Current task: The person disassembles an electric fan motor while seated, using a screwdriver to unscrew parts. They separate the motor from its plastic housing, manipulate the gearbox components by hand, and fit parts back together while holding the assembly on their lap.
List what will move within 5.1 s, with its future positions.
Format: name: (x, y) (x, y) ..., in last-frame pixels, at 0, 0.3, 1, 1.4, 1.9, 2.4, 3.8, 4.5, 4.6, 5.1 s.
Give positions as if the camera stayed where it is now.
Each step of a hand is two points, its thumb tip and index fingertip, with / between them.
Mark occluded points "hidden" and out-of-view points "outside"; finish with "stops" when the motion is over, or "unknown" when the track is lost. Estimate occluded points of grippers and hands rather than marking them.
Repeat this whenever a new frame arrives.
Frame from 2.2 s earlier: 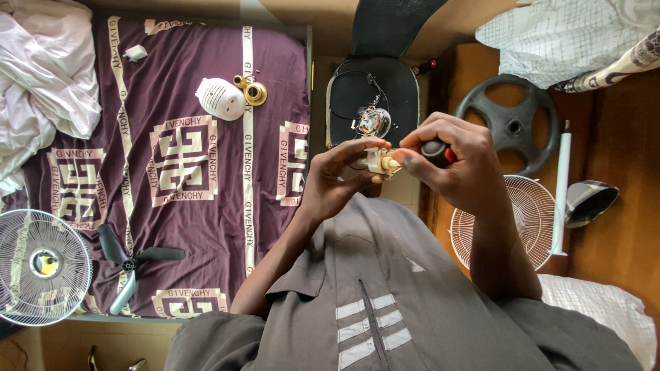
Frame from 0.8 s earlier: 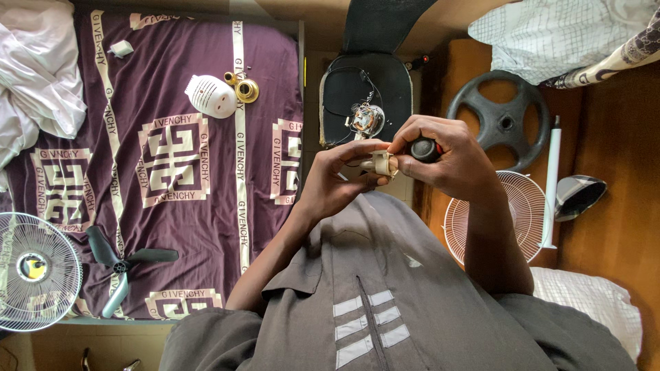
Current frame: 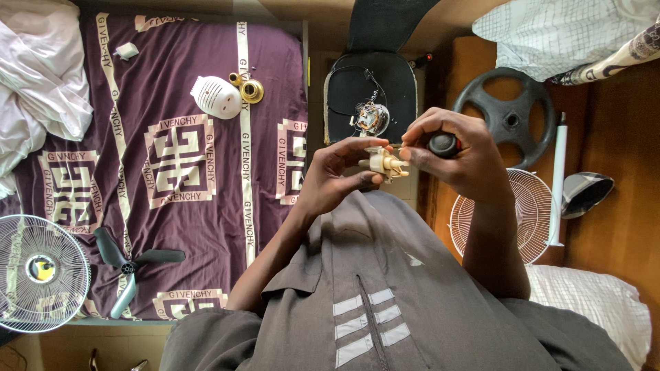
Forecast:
black and red screwdriver: (443, 144) (452, 147) (446, 155) (384, 159) (463, 145) (531, 126) (525, 120) (514, 152) (513, 155) (502, 175)
white plastic gearbox housing: (376, 160) (363, 162) (358, 147) (354, 123) (365, 130) (369, 143) (376, 146) (376, 155) (375, 157) (380, 166)
cream plastic gearbox cover with shaft: (394, 165) (380, 167) (366, 142) (353, 110) (371, 121) (381, 142) (389, 146) (390, 155) (390, 155) (392, 167)
left hand: (378, 178)/(383, 140) (361, 175)/(373, 138) (340, 143)/(358, 118) (330, 113)/(360, 99) (343, 126)/(365, 99) (353, 148)/(374, 115) (369, 153)/(381, 121) (369, 162)/(380, 131) (370, 162)/(379, 132) (367, 166)/(387, 140)
right hand: (404, 153)/(409, 142) (411, 155)/(418, 142) (404, 156)/(414, 146) (357, 156)/(364, 147) (437, 134)/(436, 119) (534, 133)/(580, 82) (537, 105)/(583, 67) (502, 163)/(550, 128) (505, 169)/(543, 132) (507, 196)/(548, 182)

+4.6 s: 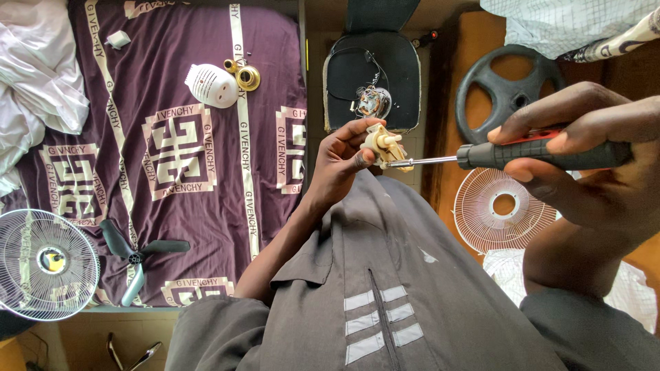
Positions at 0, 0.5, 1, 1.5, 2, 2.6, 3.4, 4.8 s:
black and red screwdriver: (521, 154) (508, 177) (498, 143) (494, 131) (496, 117) (494, 128) (494, 124) (519, 119)
white plastic gearbox housing: (375, 148) (381, 158) (379, 147) (378, 139) (376, 138) (376, 135) (378, 136) (375, 140)
cream plastic gearbox cover with shaft: (391, 146) (393, 159) (393, 147) (391, 138) (390, 136) (389, 132) (392, 134) (388, 138)
left hand: (370, 155)/(380, 122) (366, 160)/(388, 130) (366, 145)/(387, 120) (366, 139)/(386, 114) (364, 135)/(384, 113) (363, 132)/(383, 109) (365, 134)/(385, 111) (359, 137)/(384, 113)
right hand: (512, 168)/(555, 130) (513, 199)/(559, 186) (501, 164)/(509, 126) (475, 148)/(495, 73) (499, 130)/(529, 46) (486, 154)/(501, 80) (486, 157)/(511, 69) (517, 137)/(589, 44)

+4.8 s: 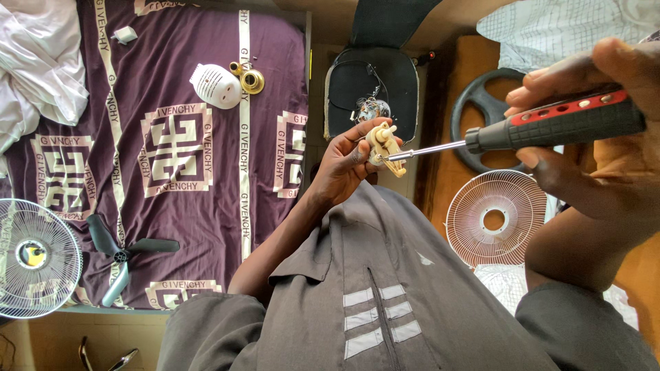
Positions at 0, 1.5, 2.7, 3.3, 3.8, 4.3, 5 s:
black and red screwdriver: (526, 129) (432, 167) (435, 169) (400, 199) (419, 176) (460, 178) (451, 191)
white plastic gearbox housing: (376, 147) (379, 144) (375, 145) (366, 116) (368, 112) (383, 150) (384, 159)
cream plastic gearbox cover with shaft: (390, 146) (390, 135) (385, 134) (374, 105) (379, 103) (395, 153) (396, 165)
left hand: (362, 143)/(386, 121) (369, 145)/(383, 117) (360, 139)/(381, 114) (341, 112)/(363, 80) (345, 109)/(365, 77) (366, 148)/(393, 116) (369, 154)/(399, 130)
right hand: (521, 149)/(602, 55) (398, 162)/(393, 149) (397, 167)/(396, 154) (356, 161)/(351, 146) (382, 159)/(371, 146) (417, 153)/(417, 132) (410, 157)/(411, 139)

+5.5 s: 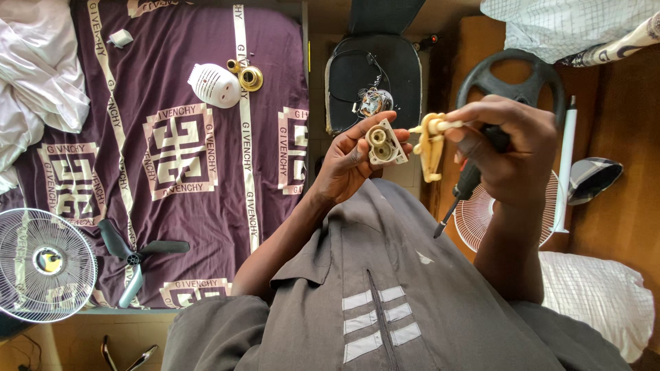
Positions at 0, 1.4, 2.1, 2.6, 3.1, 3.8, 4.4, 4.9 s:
black and red screwdriver: (469, 177) (472, 187) (493, 188) (494, 191) (469, 192) (449, 201) (431, 189) (431, 186)
white plastic gearbox housing: (383, 143) (403, 148) (396, 137) (400, 136) (386, 144) (376, 158) (367, 155) (360, 154)
cream plastic gearbox cover with shaft: (430, 142) (448, 146) (499, 124) (499, 130) (472, 139) (435, 162) (413, 164) (407, 153)
left hand: (361, 145)/(391, 114) (383, 139)/(420, 117) (373, 129)/(411, 108) (378, 126)/(413, 109) (366, 133)/(397, 116) (357, 147)/(394, 130) (348, 144)/(385, 126) (339, 143)/(381, 126)
right hand: (448, 128)/(454, 114) (466, 131)/(470, 119) (524, 102)/(502, 99) (525, 110)/(500, 106) (489, 121)/(474, 118) (455, 149)/(451, 137) (434, 149)/(433, 139) (418, 150)/(426, 142)

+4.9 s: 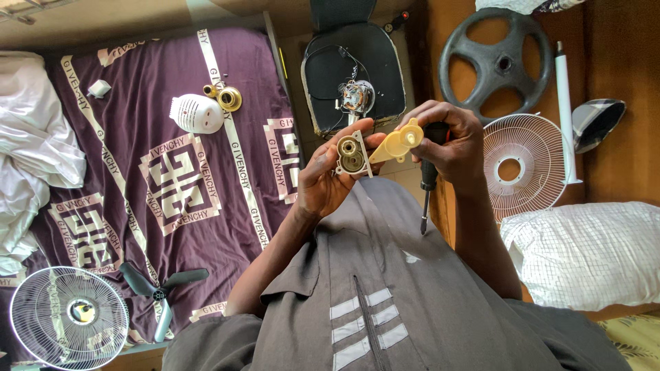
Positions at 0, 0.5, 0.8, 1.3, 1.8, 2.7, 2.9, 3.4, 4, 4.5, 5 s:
black and red screwdriver: (429, 171) (433, 178) (435, 180) (441, 174) (456, 160) (437, 160) (426, 151) (399, 152) (382, 161) (406, 138) (420, 115)
white plastic gearbox housing: (352, 155) (345, 144) (344, 137) (347, 141) (335, 141) (357, 133) (360, 130) (350, 157) (340, 171) (355, 130) (348, 102)
cream plastic gearbox cover with shaft: (398, 143) (389, 150) (383, 148) (395, 130) (426, 102) (424, 87) (410, 88) (383, 108) (372, 122) (369, 82) (369, 82)
small metal screws: hidden hidden hidden hidden (322, 166) (346, 154) (351, 151) (346, 173) (337, 185) (349, 148) (342, 128)
left hand: (329, 149)/(367, 122) (319, 139)/(356, 111) (320, 135)/(353, 105) (325, 136)/(356, 109) (313, 137)/(342, 109) (343, 128)/(362, 109) (346, 130)/(362, 108) (339, 157)/(352, 138) (329, 169)/(342, 153) (339, 123)/(357, 110) (327, 98)/(345, 77)
right hand: (408, 138)/(415, 129) (404, 156)/(407, 146) (400, 155)/(404, 146) (407, 142)/(414, 135) (436, 117)/(445, 114) (420, 126)/(428, 117) (412, 121)/(415, 115) (384, 128)/(384, 121) (369, 138)/(371, 129) (384, 110)/(385, 106) (381, 111)/(382, 94)

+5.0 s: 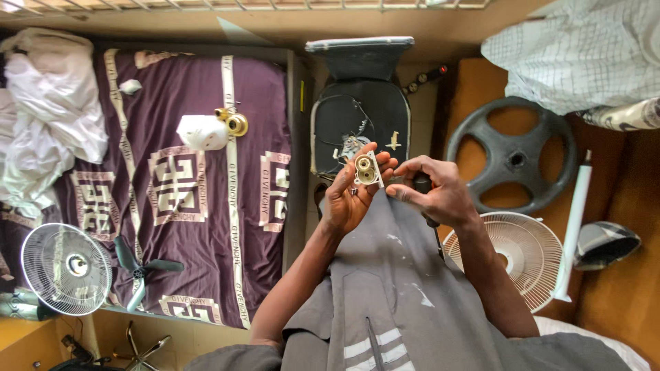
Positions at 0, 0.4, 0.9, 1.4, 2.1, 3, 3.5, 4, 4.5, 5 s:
black and red screwdriver: (428, 206) (408, 204) (418, 222) (458, 252) (464, 252) (448, 218) (380, 204) (366, 207) (365, 209) (355, 205)
white plastic gearbox housing: (366, 169) (362, 157) (384, 165) (447, 184) (447, 195) (418, 162) (337, 168) (328, 178) (332, 190) (323, 187)
small metal screws: (354, 192) (348, 182) (344, 190) hidden hidden hidden hidden hidden hidden (273, 204)
left hand: (347, 163)/(371, 144) (342, 152)/(365, 129) (341, 155)/(372, 151) (351, 177)/(363, 179) (378, 176)/(384, 174) (341, 169)/(349, 163) (299, 169)/(306, 157) (269, 201)/(268, 194) (268, 201)/(264, 194) (264, 208)/(259, 201)
right hand: (392, 190)/(399, 175) (375, 175)/(382, 163) (398, 177)/(404, 174) (457, 202)/(463, 203) (457, 210)/(463, 210) (432, 174)/(439, 173) (351, 174)/(357, 171) (342, 181)/(347, 178) (342, 192)/(348, 186) (331, 188)/(337, 182)

